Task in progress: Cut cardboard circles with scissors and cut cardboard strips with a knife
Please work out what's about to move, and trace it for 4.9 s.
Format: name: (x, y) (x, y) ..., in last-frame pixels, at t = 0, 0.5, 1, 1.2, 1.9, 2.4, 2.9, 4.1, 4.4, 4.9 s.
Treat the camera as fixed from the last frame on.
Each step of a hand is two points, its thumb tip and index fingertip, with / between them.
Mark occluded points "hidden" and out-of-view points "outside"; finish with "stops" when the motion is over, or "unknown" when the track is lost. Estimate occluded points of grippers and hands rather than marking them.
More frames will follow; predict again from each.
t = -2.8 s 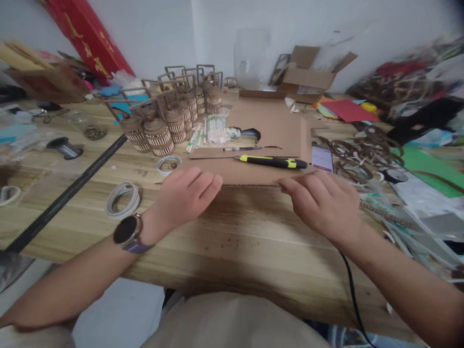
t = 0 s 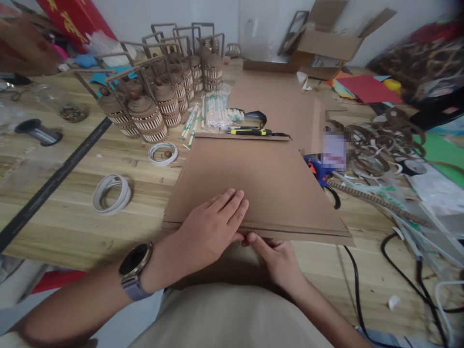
cardboard sheet with blue print on one side: (248, 182) (245, 177) (244, 178) (245, 178) (246, 176) (245, 176) (245, 175) (241, 166) (240, 156) (244, 147)
left hand: (243, 234)/(245, 203) (238, 223)/(245, 205) (243, 228)/(244, 208) (249, 234)/(250, 203) (243, 219)/(252, 201) (246, 219)/(254, 207) (259, 225)/(260, 197) (243, 197)/(251, 187) (244, 179)/(246, 179) (250, 162)/(246, 170)
right hand: (245, 233)/(242, 246) (241, 229)/(235, 238) (255, 225)/(249, 234) (259, 227)/(252, 235) (255, 227)/(253, 230) (262, 219)/(250, 239) (265, 222)/(257, 237) (282, 245)/(274, 227) (311, 183)/(291, 176) (298, 187)/(296, 162)

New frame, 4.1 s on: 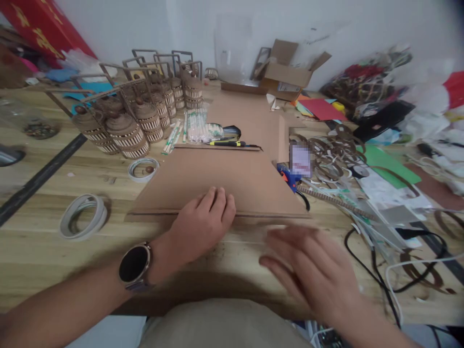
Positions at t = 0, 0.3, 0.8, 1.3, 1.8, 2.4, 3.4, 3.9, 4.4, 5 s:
cardboard sheet with blue print on one side: (219, 180) (217, 172) (219, 163) (220, 173) (214, 181) (216, 189) hidden hidden (211, 199) (209, 199)
yellow and black utility knife: (226, 143) (226, 143) (226, 143) (226, 143) (226, 143) (226, 143) (225, 146) (255, 189) (302, 240) (292, 247)
left hand: (223, 209)/(229, 198) (221, 192)/(223, 192) (224, 177)/(222, 184) (207, 207)/(206, 184) (176, 213)/(185, 197) (152, 234)/(175, 221) unknown
right hand: (258, 250)/(250, 235) (278, 192)/(262, 186) (266, 196)/(264, 174) (271, 197)/(268, 186) (269, 208)/(262, 191) (277, 232)/(258, 222) (228, 149)/(229, 144) (258, 190)/(253, 196) (309, 247)/(292, 249) (301, 247)/(288, 264)

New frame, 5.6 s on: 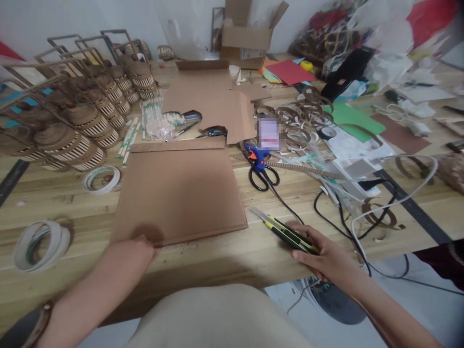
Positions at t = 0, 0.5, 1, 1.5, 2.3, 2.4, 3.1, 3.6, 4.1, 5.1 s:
yellow and black utility knife: (286, 234) (284, 232) (280, 227) (274, 227) (275, 228) (278, 232) (271, 235) (266, 240) (259, 243) (248, 250)
left hand: (148, 243)/(146, 255) (222, 260)/(236, 228) (219, 229)/(238, 222) (224, 231)/(239, 221) (228, 225)/(243, 216) (229, 225)/(243, 215) (209, 230)/(226, 220) (210, 229)/(226, 223) (209, 225)/(226, 212) (211, 225)/(226, 212)
right hand: (286, 248)/(285, 231) (289, 243)/(278, 228) (283, 237)/(273, 223) (272, 237)/(265, 218) (276, 239)/(269, 219) (276, 240)/(269, 220) (270, 241)/(266, 221) (270, 246)/(266, 226) (264, 248)/(261, 228) (254, 253)/(253, 232)

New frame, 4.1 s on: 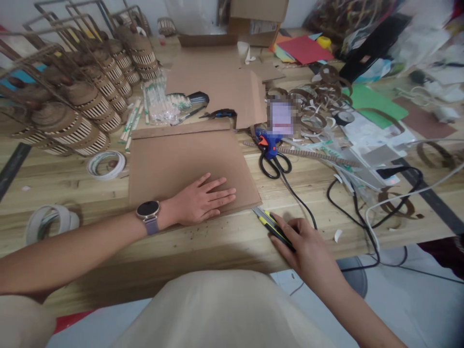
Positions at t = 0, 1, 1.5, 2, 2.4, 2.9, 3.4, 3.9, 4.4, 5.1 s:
yellow and black utility knife: (276, 230) (267, 235) (269, 227) (262, 228) (256, 227) (253, 227) (248, 235) (243, 235) (231, 238) (221, 241)
left hand: (219, 212)/(236, 199) (221, 212)/(236, 199) (226, 206)/(241, 198) (225, 206)/(239, 197) (212, 218)/(227, 201) (192, 231)/(209, 218) (192, 231)/(209, 217) (192, 230)/(209, 216) (191, 229)/(209, 208) (190, 219)/(208, 209)
right hand: (275, 235)/(272, 216) (266, 240)/(263, 220) (267, 231)/(264, 212) (260, 234)/(257, 215) (254, 231)/(252, 212) (252, 236)/(251, 216) (246, 240)/(246, 220) (241, 242)/(242, 222) (231, 246)/(230, 225) (222, 249)/(220, 228)

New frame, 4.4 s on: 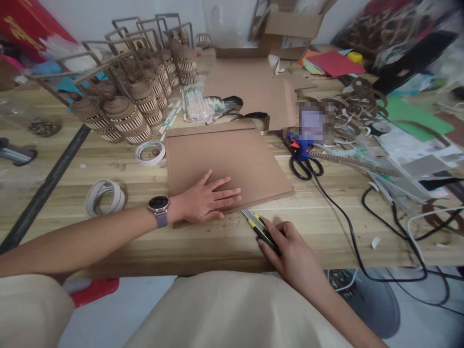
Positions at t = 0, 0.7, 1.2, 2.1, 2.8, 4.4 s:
cardboard sheet with blue print on one side: (222, 171) (224, 171) (225, 170) (224, 170) (230, 164) (217, 115)
yellow and black utility knife: (262, 232) (252, 233) (249, 236) (244, 235) (268, 223) (357, 210)
left hand: (225, 218)/(240, 201) (225, 208)/(239, 202) (225, 207)/(239, 201) (225, 206)/(239, 200) (182, 216)/(188, 202) (231, 178)/(251, 152)
right hand: (262, 239)/(261, 220) (254, 241)/(250, 222) (249, 242)/(245, 223) (247, 241)/(240, 222) (268, 232)/(258, 222) (357, 211)/(336, 194)

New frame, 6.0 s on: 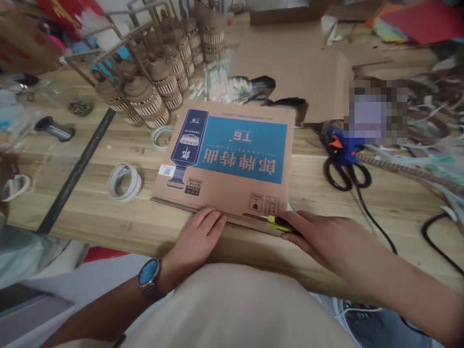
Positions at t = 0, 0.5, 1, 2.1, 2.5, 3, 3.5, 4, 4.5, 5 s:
yellow and black utility knife: (281, 224) (253, 221) (247, 221) (270, 227) (276, 230) (291, 235) (277, 231) (278, 233) (327, 249) (285, 225)
left hand: (212, 227)/(225, 217) (207, 222)/(217, 217) (210, 222)/(216, 216) (207, 222)/(216, 216) (204, 223)/(216, 216) (206, 220)/(215, 216) (225, 226)/(231, 221) (230, 226)/(233, 224) (229, 225)/(235, 222) (219, 235)/(225, 224)
right hand: (289, 228)/(280, 219) (264, 222)/(259, 225) (281, 226)/(257, 223) (303, 232)/(275, 227) (312, 234)/(282, 227) (329, 238)/(299, 234) (306, 237)/(284, 232) (320, 240)/(289, 234) (385, 261)/(338, 256) (283, 231)/(277, 225)

